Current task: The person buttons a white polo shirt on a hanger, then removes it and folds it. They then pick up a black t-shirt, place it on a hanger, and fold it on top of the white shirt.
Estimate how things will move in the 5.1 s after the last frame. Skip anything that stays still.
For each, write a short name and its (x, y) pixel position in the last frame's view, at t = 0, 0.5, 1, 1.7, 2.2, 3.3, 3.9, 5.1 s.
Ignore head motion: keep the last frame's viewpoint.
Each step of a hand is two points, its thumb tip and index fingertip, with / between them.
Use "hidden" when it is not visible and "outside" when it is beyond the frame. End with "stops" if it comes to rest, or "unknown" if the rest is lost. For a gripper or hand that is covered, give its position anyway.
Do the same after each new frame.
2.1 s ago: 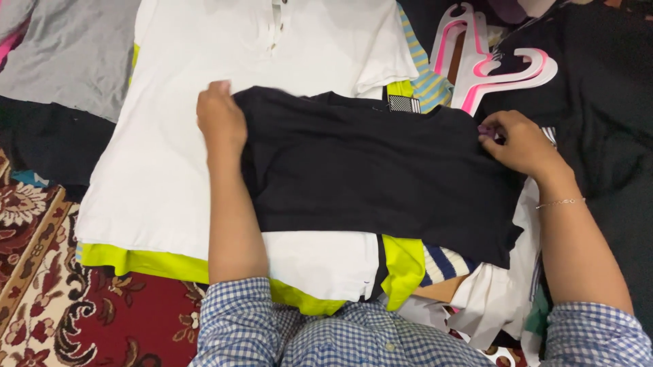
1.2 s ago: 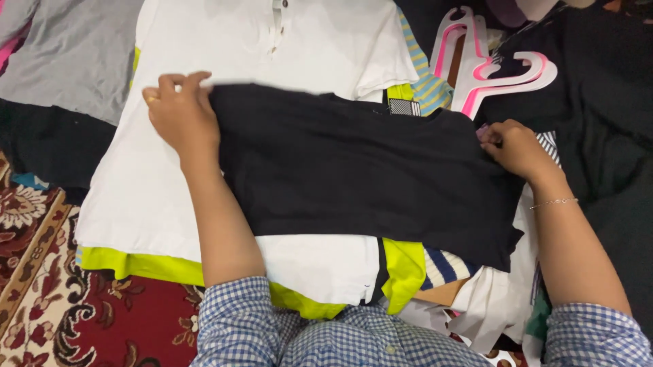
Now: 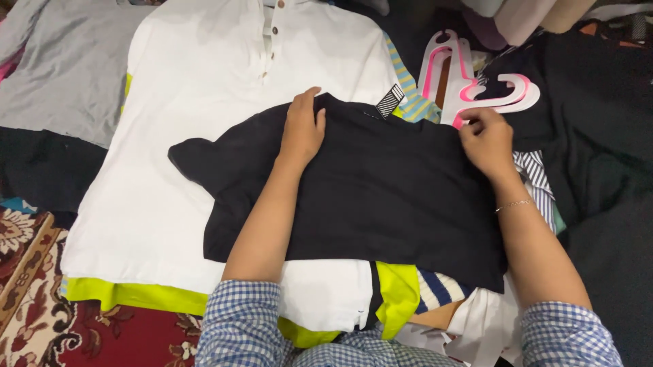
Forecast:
black t-shirt: (362, 189) (362, 191) (362, 189) (362, 189) (362, 189) (367, 193) (359, 196) (346, 190)
white plastic hanger: (456, 97) (456, 97) (457, 90) (504, 78) (546, 91) (442, 112) (391, 108) (353, 103)
left hand: (321, 108)/(318, 89) (372, 143)/(380, 130) (372, 149)/(383, 140) (372, 148)/(387, 138) (374, 148)/(388, 132) (325, 125)/(328, 92) (337, 128)/(337, 91) (316, 100)/(310, 77)
right hand: (467, 128)/(461, 117) (455, 126)/(463, 126) (433, 121)/(462, 129) (495, 83)/(496, 101) (553, 93)/(577, 95) (471, 119)/(475, 99) (413, 118)/(415, 100) (364, 111)/(368, 91)

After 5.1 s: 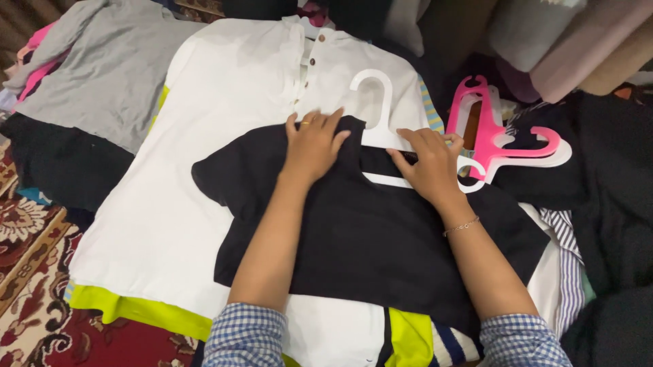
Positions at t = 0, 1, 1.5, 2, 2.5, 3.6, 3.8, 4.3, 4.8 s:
black t-shirt: (367, 229) (371, 224) (372, 224) (374, 224) (373, 225) (378, 225) (377, 223) (382, 226) (380, 228)
white plastic hanger: (382, 141) (369, 123) (371, 129) (371, 137) (381, 144) (407, 135) stops
left hand: (345, 133)/(342, 110) (342, 130)/(323, 115) (337, 126)/(325, 117) (339, 133)/(329, 120) (351, 137)/(340, 130) (342, 131)/(327, 113) (326, 124)/(313, 113) (325, 128)/(315, 123) (326, 127)/(316, 124)
right hand: (392, 150)/(399, 132) (451, 187)/(443, 182) (465, 188)/(471, 182) (474, 176)/(480, 169) (457, 169)/(456, 158) (459, 158)/(464, 147) (456, 152)/(463, 144) (481, 151)/(486, 148) (449, 201)/(471, 140)

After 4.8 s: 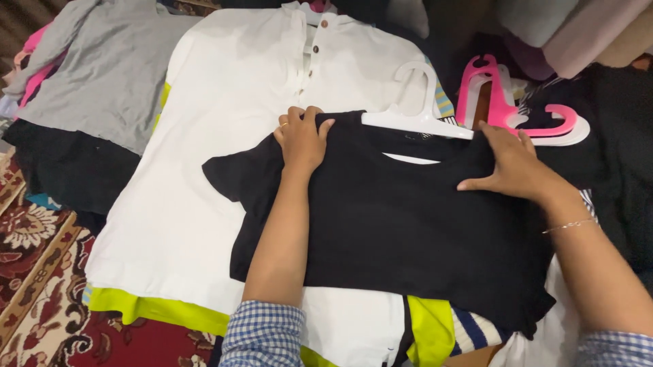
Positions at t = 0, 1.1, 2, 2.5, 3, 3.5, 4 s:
black t-shirt: (390, 219) (369, 188) (327, 132) (321, 119) (311, 115) (311, 118) (311, 128)
white plastic hanger: (416, 123) (390, 91) (308, 21) (310, 9) (304, 7) (303, 11) (314, 26)
left hand: (330, 119)/(319, 116) (244, 139)/(223, 156) (207, 119)/(205, 114) (212, 120)/(229, 123) (152, 116)/(168, 112) (199, 119)/(205, 145) (215, 144)/(194, 163)
right hand: (459, 189)/(480, 124) (438, 147)/(455, 100) (356, 70)/(374, 26) (354, 55)/(375, 14) (349, 53)/(372, 19) (351, 68)/(366, 34) (399, 142)/(406, 132)

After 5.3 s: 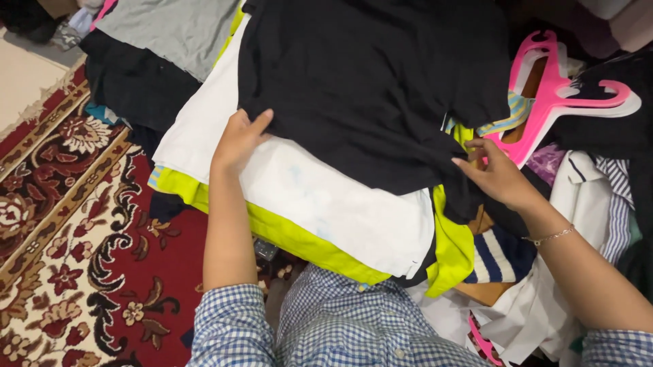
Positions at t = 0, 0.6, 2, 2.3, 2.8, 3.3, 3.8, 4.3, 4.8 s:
black t-shirt: (367, 82) (347, 101) (331, 119) (326, 120) (328, 115) (337, 124) stops
left hand: (261, 116)/(259, 112) (216, 115)/(198, 97) (318, 142)/(318, 140) (410, 189)/(392, 190) (438, 199)/(430, 196) (377, 122)/(372, 95) (323, 70)/(306, 51) (280, 30)/(257, 10) (260, 32)/(253, 10)
right hand: (459, 163)/(467, 146) (428, 218)/(412, 195) (450, 134)/(451, 101) (471, 107)/(470, 96) (496, 107)/(495, 90) (385, 108)/(389, 83) (374, 114)/(385, 88) (373, 114)/(383, 85) (354, 101)/(358, 66)

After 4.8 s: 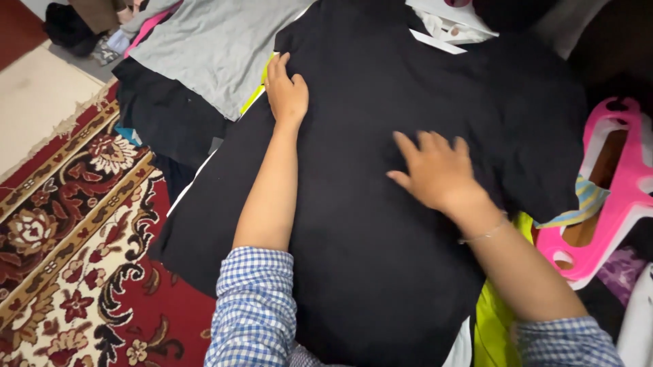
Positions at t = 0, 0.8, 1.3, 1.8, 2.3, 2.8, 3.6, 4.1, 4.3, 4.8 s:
black t-shirt: (372, 189) (379, 177) (342, 158) stops
left hand: (292, 79)/(287, 55) (271, 48)/(253, 2) (346, 77)/(347, 67) (376, 118)/(369, 94) (463, 211)/(468, 167) (521, 235)/(540, 184) outside outside outside outside
right hand: (389, 175)/(398, 135) (345, 171)/(342, 138) (345, 169)/(343, 139) (419, 128)/(436, 108) (478, 166)/(483, 137) (564, 227)/(566, 193) outside outside outside outside

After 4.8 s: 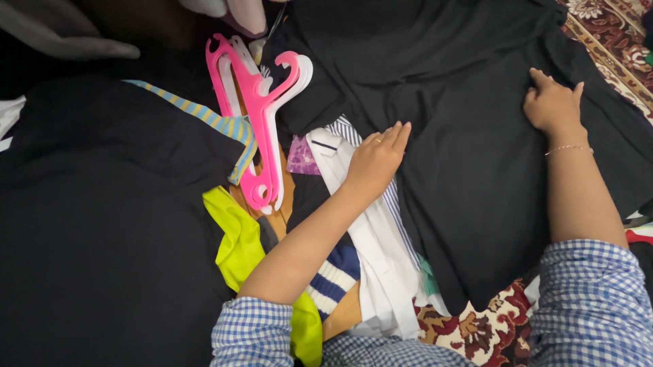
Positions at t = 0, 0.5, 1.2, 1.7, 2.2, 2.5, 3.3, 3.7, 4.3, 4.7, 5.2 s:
black t-shirt: (471, 127) (468, 125) (444, 145) (418, 148) (379, 154) (342, 180) (267, 204) (211, 200) (108, 183) outside (90, 214)
left hand: (389, 149)/(406, 124) (376, 134)/(392, 122) (319, 158)/(342, 139) (290, 181)/(315, 159) (264, 198)/(273, 184) (236, 209)/(249, 188) (77, 223)/(78, 199) (4, 248)/outside outside outside outside
right hand: (533, 90)/(530, 69) (553, 84)/(541, 63) (521, 93)/(527, 77) (499, 79)/(501, 71) (447, 71)/(445, 63) unknown

